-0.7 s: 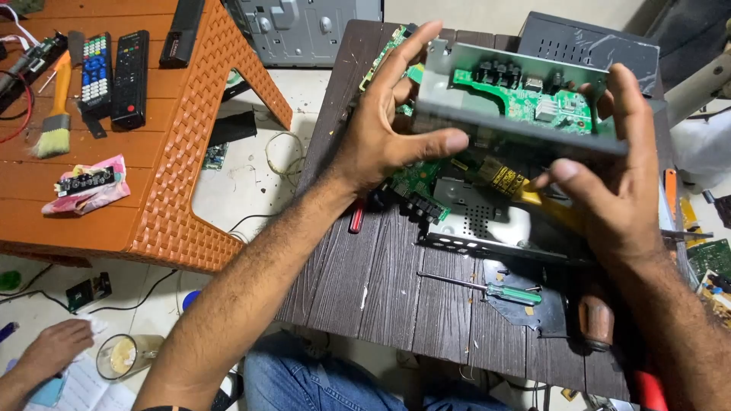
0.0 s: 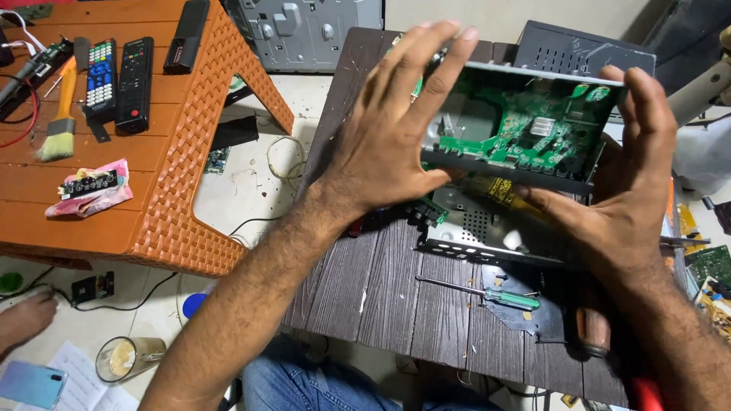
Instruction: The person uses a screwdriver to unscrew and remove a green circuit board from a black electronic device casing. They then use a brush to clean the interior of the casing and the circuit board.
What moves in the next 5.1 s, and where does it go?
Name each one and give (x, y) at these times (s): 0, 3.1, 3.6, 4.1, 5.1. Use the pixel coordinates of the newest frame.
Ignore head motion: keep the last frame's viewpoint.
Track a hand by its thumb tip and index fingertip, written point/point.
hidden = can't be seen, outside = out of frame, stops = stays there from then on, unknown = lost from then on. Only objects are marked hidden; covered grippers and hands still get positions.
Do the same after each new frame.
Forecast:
green-handled screwdriver: (482, 292) hidden hidden hidden (624, 157)
left hand: (462, 161)/(458, 42) (472, 191)/(475, 68) (473, 191)/(475, 68) (471, 190)/(476, 69) (466, 164)/(476, 69)

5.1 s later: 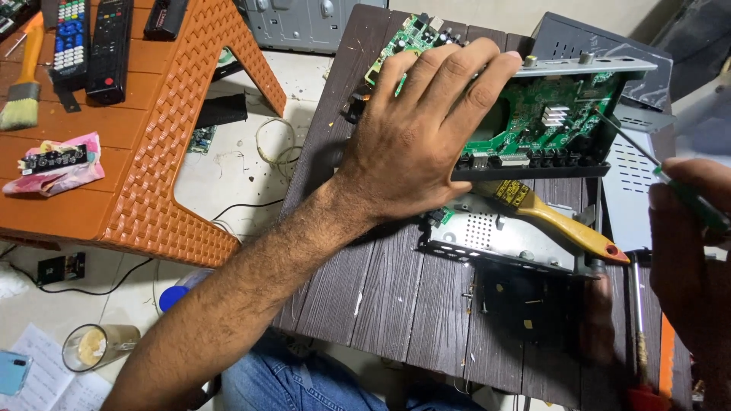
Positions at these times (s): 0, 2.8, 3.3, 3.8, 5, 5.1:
open black metal casing with green circuit board: (535, 119) (550, 110) (550, 110) (549, 110) (549, 133) (545, 128)
green-handled screwdriver: (659, 168) hidden hidden (682, 169) stops
left hand: (478, 162)/(507, 57) (500, 160)/(512, 53) (502, 157)/(510, 51) (539, 174)/(515, 51) (490, 152)/(530, 79) (491, 163)/(526, 73)

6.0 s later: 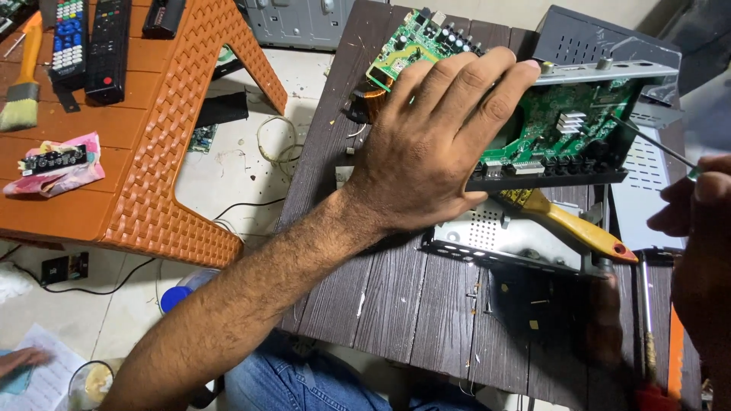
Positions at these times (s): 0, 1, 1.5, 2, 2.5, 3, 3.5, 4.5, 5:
open black metal casing with green circuit board: (551, 123) (550, 123) (555, 136) (575, 149) (552, 156) (552, 177) (554, 160) (650, 78) (523, 92)
green-handled screwdriver: (691, 168) (682, 167) (690, 162) outside (695, 127) (671, 114) (647, 101) outside (667, 174)
left hand: (525, 168)/(526, 64) (522, 161)/(526, 64) (500, 165)/(538, 81) (531, 217)/(543, 66) (504, 224)/(525, 52) (483, 237)/(537, 92) (498, 204)/(519, 55) (505, 139)/(454, 32) (461, 38)/(484, 34)
right hand: (715, 181)/(695, 166) (687, 176)/(693, 160) outside/(703, 165) (633, 229)/outside (604, 227)/(673, 121) (619, 187)/(651, 134) (667, 153)/(642, 118) (612, 211)/outside (558, 238)/(612, 174)

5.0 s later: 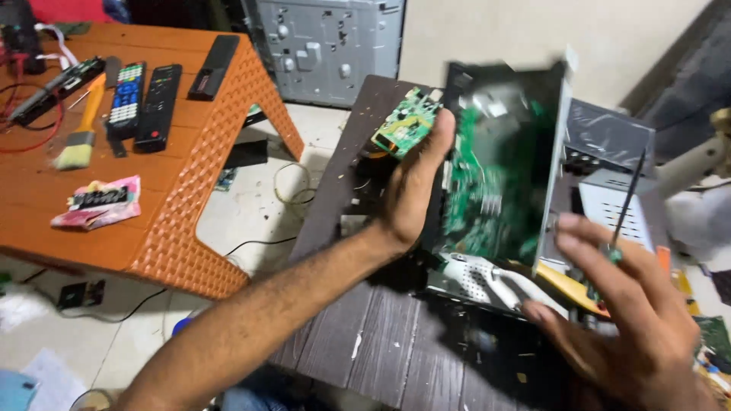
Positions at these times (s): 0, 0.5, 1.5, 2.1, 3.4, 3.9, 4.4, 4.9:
open black metal casing with green circuit board: (500, 166) (508, 218) (482, 247) (468, 249) (480, 232) (458, 263) (526, 200) (508, 203)
green-handled screwdriver: (613, 242) (571, 281) (517, 329) (466, 333) (560, 321) (602, 276) (652, 221) (622, 307)
left hand: (447, 125)/(470, 117) (446, 165)/(484, 160) (472, 196)/(506, 194) (463, 201)/(507, 225) (460, 193)/(495, 190) (459, 216)/(447, 238) (435, 180)/(468, 175) (462, 186)/(436, 174)

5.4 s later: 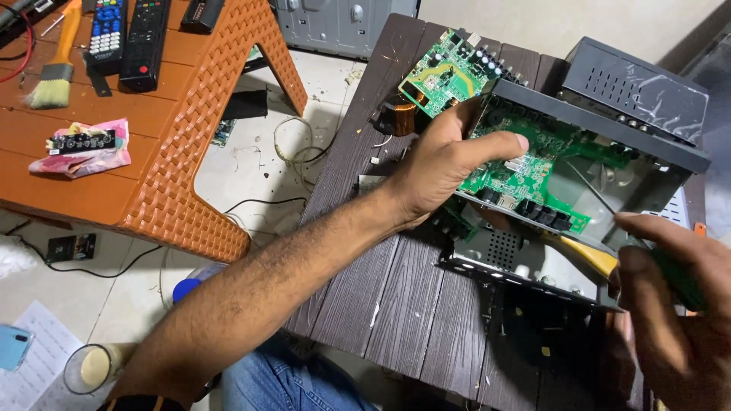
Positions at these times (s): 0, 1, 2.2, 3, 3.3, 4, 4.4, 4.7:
green-handled screwdriver: (626, 226) (597, 249) (589, 235) (569, 256) (563, 255) (581, 253) stops
right hand: (631, 259)/(623, 221) (596, 263)/(591, 223) (597, 263)/(587, 224) (579, 278)/(570, 235) (576, 282)/(564, 248) (577, 276)/(569, 234) (571, 279)/(559, 236) (578, 274)/(570, 233)

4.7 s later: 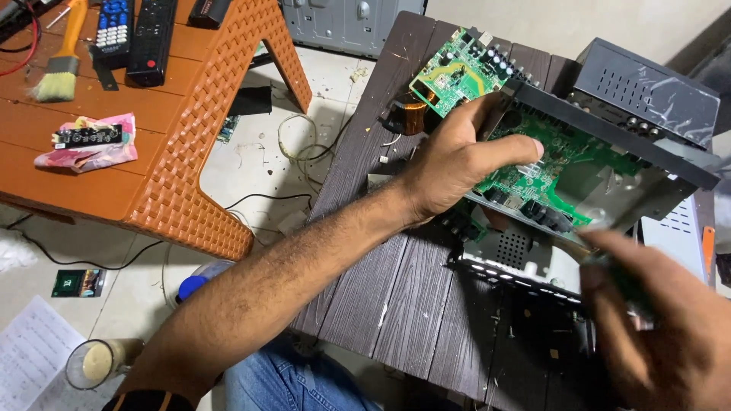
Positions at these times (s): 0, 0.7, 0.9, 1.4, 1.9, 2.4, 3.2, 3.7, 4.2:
open black metal casing with green circuit board: (583, 171) (582, 172) (577, 147) (556, 119) (560, 123) (558, 127) (555, 131) (587, 166) (585, 184)
green-handled screwdriver: (594, 253) (594, 268) (584, 316) (506, 307) (510, 314) stops
left hand: (538, 146)/(529, 143) (538, 148)/(524, 139) (525, 132)/(499, 139) (505, 98)/(492, 113) (512, 104)/(495, 121) (506, 102)/(467, 124) (493, 101)/(506, 89) (517, 124)/(522, 122) (535, 134)/(564, 112)
right hand: (590, 276)/(583, 235) (593, 291)/(578, 253) (588, 336)/(574, 293) (549, 348)/(533, 300) (702, 263)/(701, 260) outside/(602, 369) outside/(520, 350) (528, 296)/(536, 191) (526, 280)/(543, 190)

